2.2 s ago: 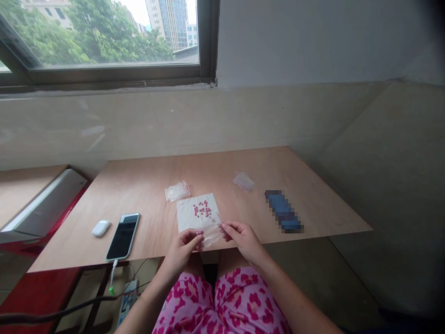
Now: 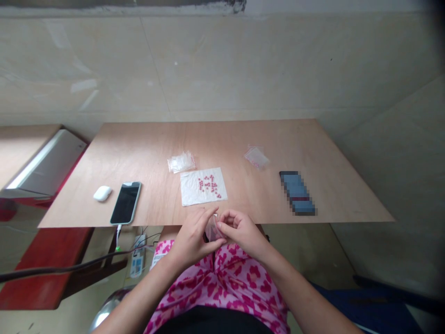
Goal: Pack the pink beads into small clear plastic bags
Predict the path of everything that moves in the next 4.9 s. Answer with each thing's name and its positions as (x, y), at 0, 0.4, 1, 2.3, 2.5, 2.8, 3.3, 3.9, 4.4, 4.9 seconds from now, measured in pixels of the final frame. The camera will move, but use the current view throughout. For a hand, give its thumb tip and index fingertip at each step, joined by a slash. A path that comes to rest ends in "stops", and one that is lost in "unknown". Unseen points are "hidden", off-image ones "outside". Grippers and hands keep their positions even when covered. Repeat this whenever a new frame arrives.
small clear plastic bag: (213, 229) (211, 230) (212, 225) (213, 218) (211, 229) (210, 228) (209, 221) (213, 218) (214, 214) (209, 241)
left hand: (223, 241)/(218, 208) (225, 241)/(219, 212) (218, 223)/(219, 229) (208, 213)/(213, 217) (205, 210)/(209, 226) (206, 210)/(211, 224) (207, 214)/(216, 221) (205, 209)/(213, 221) (203, 205)/(208, 209) (222, 258)/(224, 241)
right hand: (216, 222)/(222, 225) (219, 226)/(213, 227) (221, 228)/(217, 234) (228, 230)/(217, 225) (230, 231)/(220, 231) (228, 231)/(217, 226) (228, 228)/(216, 220) (231, 228)/(223, 229) (231, 227)/(224, 229) (224, 253)/(222, 258)

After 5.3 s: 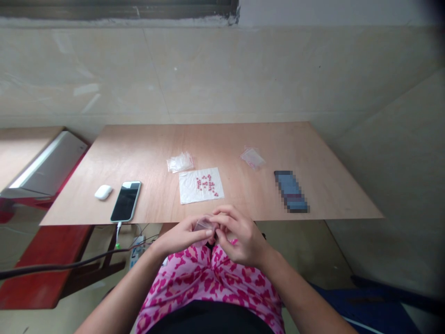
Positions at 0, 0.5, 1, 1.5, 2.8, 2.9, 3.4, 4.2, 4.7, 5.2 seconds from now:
small clear plastic bag: (204, 227) (191, 213) (195, 213) (195, 211) (184, 170) (183, 167) (185, 163) hidden hidden hidden
left hand: (214, 232)/(218, 232) (190, 201)/(199, 200) (195, 204)/(204, 201) (196, 206)/(206, 198) (186, 183)/(189, 177) (186, 181)/(189, 176) (190, 177)/(190, 175) (174, 154)/(181, 158) (186, 155)/(187, 151) (200, 168)/(194, 155)
right hand: (221, 232)/(211, 224) (208, 226)/(205, 225) (212, 216)/(209, 222) (216, 212)/(214, 218) (219, 175)/(212, 172) (216, 176)/(210, 171) (215, 178)/(208, 171) (214, 176)/(210, 172) (211, 177)/(208, 172) (210, 177)/(207, 172)

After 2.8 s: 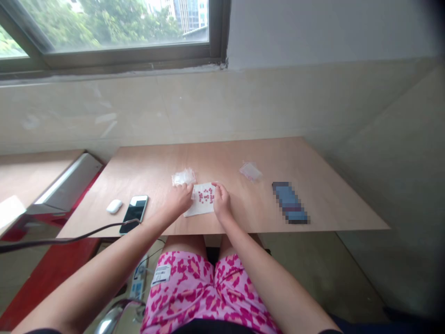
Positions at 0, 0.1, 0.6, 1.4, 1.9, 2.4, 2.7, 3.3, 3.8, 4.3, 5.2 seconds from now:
small clear plastic bag: hidden hidden hidden hidden hidden hidden hidden (244, 171) (215, 240) (211, 227) (206, 230)
left hand: (189, 196)/(191, 190) (189, 194)/(192, 189) (192, 190)/(193, 189) (178, 169)/(184, 173) (189, 170)/(190, 167) (202, 181)/(196, 170) (203, 181)/(200, 169) (212, 227)/(215, 221) (217, 243)/(220, 235) (204, 227)/(203, 218) (198, 220)/(197, 218)
right hand: (218, 187)/(212, 185) (216, 188)/(210, 184) (215, 190)/(209, 185) (214, 189)/(211, 185) (211, 189)/(208, 185) (211, 190)/(208, 185) (237, 172)/(237, 168) (243, 177)/(242, 171) (208, 228)/(214, 208) (221, 224)/(221, 224) (217, 235)/(221, 236)

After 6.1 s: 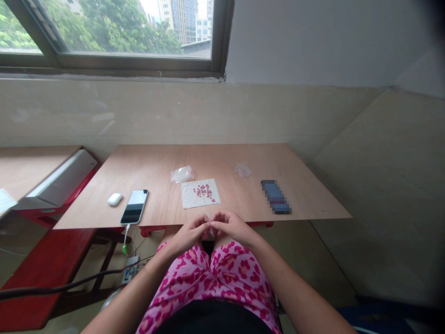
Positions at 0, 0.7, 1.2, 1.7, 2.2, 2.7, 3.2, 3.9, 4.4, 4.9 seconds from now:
left hand: (213, 222)/(211, 232) (213, 220)/(212, 233) (212, 223)/(210, 234) (212, 221)/(211, 231) (214, 224)/(211, 233) (212, 226)/(208, 233) (209, 230)/(204, 235) (208, 230)/(206, 238) (212, 229)/(208, 227) (217, 233)/(217, 216)

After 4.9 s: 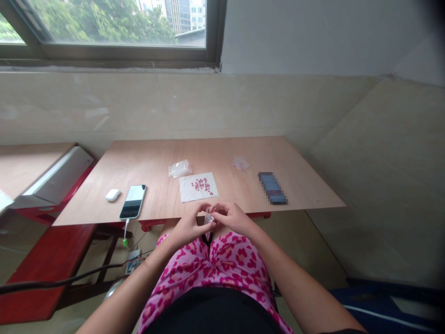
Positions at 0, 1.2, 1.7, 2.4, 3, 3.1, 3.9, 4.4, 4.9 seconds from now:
small clear plastic bag: (209, 220) (207, 216) (203, 215) (202, 214) (205, 218) (206, 218) (196, 210) (182, 183) hidden
left hand: (215, 224)/(214, 208) (214, 222)/(215, 216) (210, 218)/(214, 211) (209, 218)/(213, 211) (210, 219)/(213, 217) (210, 220)/(214, 217) (202, 204)/(204, 205) (187, 186)/(184, 182) (188, 187)/(188, 183)
right hand: (212, 215)/(210, 215) (214, 222)/(217, 231) (215, 221)/(209, 224) (215, 220)/(207, 219) (214, 223)/(204, 210) (214, 224)/(203, 210) (222, 197)/(217, 192) (214, 174)/(207, 174) (209, 175)/(202, 172)

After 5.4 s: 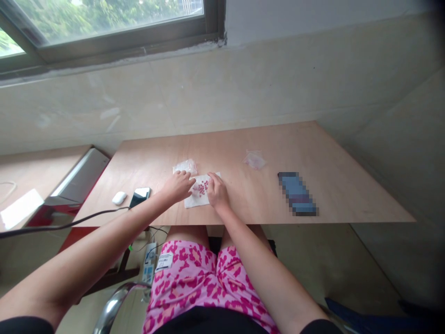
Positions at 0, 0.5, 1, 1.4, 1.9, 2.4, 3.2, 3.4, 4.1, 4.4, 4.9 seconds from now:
small clear plastic bag: hidden hidden hidden hidden hidden hidden (248, 156) (248, 158) (210, 219) (210, 219) (205, 219)
left hand: (191, 191)/(192, 184) (196, 189)/(193, 177) (179, 163)/(182, 166) (187, 168)/(188, 160) (192, 171)/(195, 164) (200, 177)/(192, 164) (198, 172)/(188, 162) (193, 172)/(184, 160) (203, 225)/(200, 211) (202, 223)/(200, 204) (195, 211)/(195, 203)
right hand: (211, 179)/(205, 174) (213, 178)/(210, 173) (220, 176)/(215, 174) (216, 178)/(216, 174) (214, 179)/(213, 175) (215, 179)/(213, 176) (246, 160)/(243, 162) (254, 151)/(253, 153) (222, 217)/(221, 210) (221, 219)/(220, 216) (216, 223)/(218, 225)

